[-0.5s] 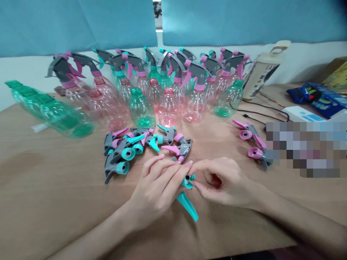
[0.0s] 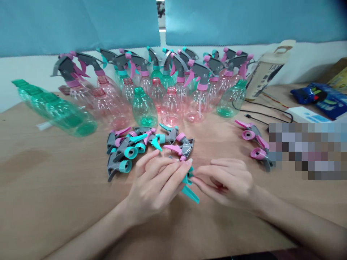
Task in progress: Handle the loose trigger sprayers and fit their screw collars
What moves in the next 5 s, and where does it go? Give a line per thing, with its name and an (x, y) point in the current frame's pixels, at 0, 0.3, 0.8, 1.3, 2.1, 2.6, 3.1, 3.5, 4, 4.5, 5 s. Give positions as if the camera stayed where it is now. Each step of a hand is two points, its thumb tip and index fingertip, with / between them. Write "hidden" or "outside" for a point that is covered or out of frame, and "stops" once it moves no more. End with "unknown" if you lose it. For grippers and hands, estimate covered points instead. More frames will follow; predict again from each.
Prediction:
grey and teal trigger sprayer: (187, 186) (185, 187) (185, 189) (184, 189) (189, 186) (227, 162) (246, 139) (255, 136) (249, 142) (247, 144) (245, 148)
grey and pink trigger sprayer: (264, 155) (264, 155) (264, 155) (264, 155) (264, 155) (264, 155) (264, 155) (266, 150) (274, 156) (267, 154) (266, 155)
left hand: (185, 177)/(192, 166) (186, 176)/(191, 166) (190, 182)/(194, 167) (189, 181)/(193, 165) (198, 179)/(200, 161) (237, 163)/(243, 152) (248, 135)/(260, 142) (262, 144)/(266, 146) (259, 154)/(260, 154) (243, 156)/(259, 149) (161, 139)/(162, 132)
right hand: (195, 179)/(195, 176) (195, 180)/(192, 180) (195, 183)/(192, 186) (194, 177)/(192, 176) (205, 175)/(199, 174) (294, 201)/(279, 192) (294, 183)/(277, 169) (267, 157)/(266, 141) (275, 160)/(271, 157) (268, 161)/(261, 154) (232, 153)/(226, 145)

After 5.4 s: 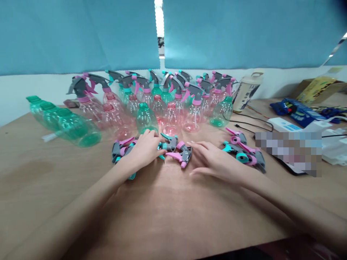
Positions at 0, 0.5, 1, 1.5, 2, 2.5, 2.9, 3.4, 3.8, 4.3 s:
grey and teal trigger sprayer: (170, 144) (152, 141) (123, 161) (145, 164) (154, 162) (191, 159) (195, 161) (197, 166) (200, 169) (199, 167)
grey and pink trigger sprayer: (183, 155) (181, 158) (168, 159) (167, 165) (164, 167) (165, 163) (166, 161) stops
small white ring gasket: hidden (152, 140) (123, 159) (146, 164) (154, 160) (195, 160) (198, 163) (199, 169) (203, 173) (203, 170)
left hand: (167, 150)/(168, 144) (156, 148)/(156, 136) (131, 167)/(131, 148) (154, 170)/(150, 159) (162, 166)/(157, 156) (194, 164)/(198, 159) (198, 168)/(201, 162) (199, 173)/(202, 163) (200, 174)/(204, 165) (199, 172)/(205, 164)
right hand: (192, 173)/(187, 146) (177, 177)/(174, 151) (165, 175)/(160, 155) (158, 170)/(165, 156) (164, 160)/(167, 148) (219, 176)/(213, 162) (213, 175)/(206, 168) (210, 198)/(200, 178) (217, 195)/(202, 172) (215, 185)/(202, 170)

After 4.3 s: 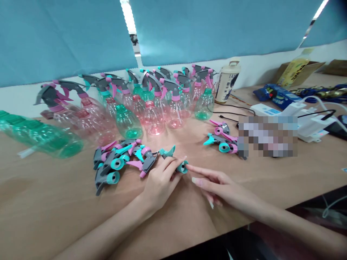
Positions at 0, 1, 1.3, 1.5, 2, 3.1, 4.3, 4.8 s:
grey and teal trigger sprayer: (179, 165) (177, 163) (177, 163) (177, 162) (178, 161) (179, 163) (176, 159) (174, 157)
small white ring gasket: (183, 167) (182, 164) (181, 164) (181, 165) (182, 163) (183, 165) (189, 159) (188, 159)
left hand: (179, 169)/(185, 161) (180, 169)/(185, 157) (184, 170)/(185, 159) (184, 170)/(185, 157) (183, 169)/(185, 157) (182, 169)/(186, 159) (182, 166)/(183, 156) (181, 163)/(180, 154)
right hand: (192, 180)/(184, 166) (190, 178)/(182, 164) (189, 170)/(188, 181) (188, 168)/(186, 174) (186, 163)/(184, 165) (186, 168)/(183, 163) (192, 156)/(193, 160) (190, 164)/(193, 165)

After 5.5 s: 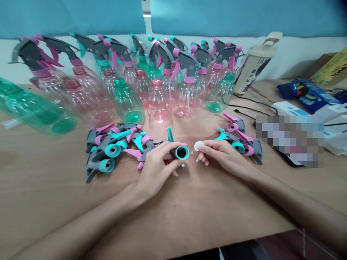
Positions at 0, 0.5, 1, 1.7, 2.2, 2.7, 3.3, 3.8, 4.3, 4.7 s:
grey and teal trigger sprayer: (178, 152) (183, 159) (188, 164) (185, 163) (184, 164) (184, 163) stops
small white ring gasket: (199, 146) (197, 160) (195, 167) (191, 165) (191, 166) (190, 165) stops
left hand: (185, 160)/(186, 149) (188, 166)/(192, 155) (196, 175)/(197, 162) (195, 173)/(194, 160) (192, 173)/(194, 161) (189, 172)/(195, 157) (191, 172)/(196, 157) (189, 170)/(198, 157) (192, 173)/(200, 163) (192, 171)/(199, 162)
right hand: (197, 147)/(199, 160) (196, 161)/(204, 174) (195, 166)/(218, 182) (201, 166)/(199, 167) (200, 168)/(197, 168) (199, 168)/(192, 165) (196, 168)/(192, 163) (194, 169)/(191, 163) (195, 171)/(189, 168) (197, 166)/(191, 161)

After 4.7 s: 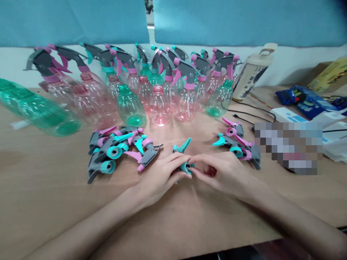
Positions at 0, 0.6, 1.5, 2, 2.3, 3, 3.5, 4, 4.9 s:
grey and teal trigger sprayer: (185, 163) (182, 164) (187, 165) (188, 165) (186, 165) (183, 165) (196, 133) (211, 126) (210, 130)
small white ring gasket: (187, 167) (187, 167) (190, 169) (189, 168) (188, 168) (187, 167) (199, 133) hidden hidden
left hand: (191, 174)/(198, 165) (188, 176)/(193, 161) (190, 176)/(198, 164) (190, 174)/(199, 159) (189, 175)/(199, 160) (188, 174)/(191, 163) (200, 140)/(202, 133) (208, 128)/(211, 125) (188, 138)/(191, 128)
right hand: (196, 169)/(190, 164) (194, 170)/(192, 165) (195, 167)/(189, 165) (191, 179)/(191, 171) (192, 176)/(189, 171) (209, 152)/(208, 147) (247, 114)/(244, 114) (252, 110)/(243, 114) (207, 137)/(206, 129)

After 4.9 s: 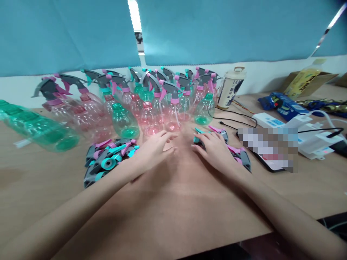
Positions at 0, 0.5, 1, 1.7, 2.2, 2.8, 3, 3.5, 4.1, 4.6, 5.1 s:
grey and pink trigger sprayer: (138, 163) (138, 163) (138, 163) (142, 166) (152, 179) (163, 197) (165, 200) (153, 179) (150, 182) (149, 182) (156, 184)
left hand: (175, 148)/(178, 138) (157, 165)/(163, 162) (151, 170)/(157, 168) (151, 161)/(145, 157) (157, 178)/(164, 168) (168, 203)/(179, 184) (173, 203)/(181, 194) (160, 174)/(163, 167) (157, 177)/(159, 172) (159, 179)/(160, 171) (169, 185)/(167, 175)
right hand: (194, 146)/(194, 137) (196, 142)/(194, 136) (193, 145)/(192, 139) (186, 153)/(186, 146) (163, 196)/(162, 171) (170, 197)/(168, 178) (171, 202)/(164, 180) (165, 186)/(163, 167) (166, 194)/(159, 173) (163, 201)/(158, 174) (165, 189)/(163, 175)

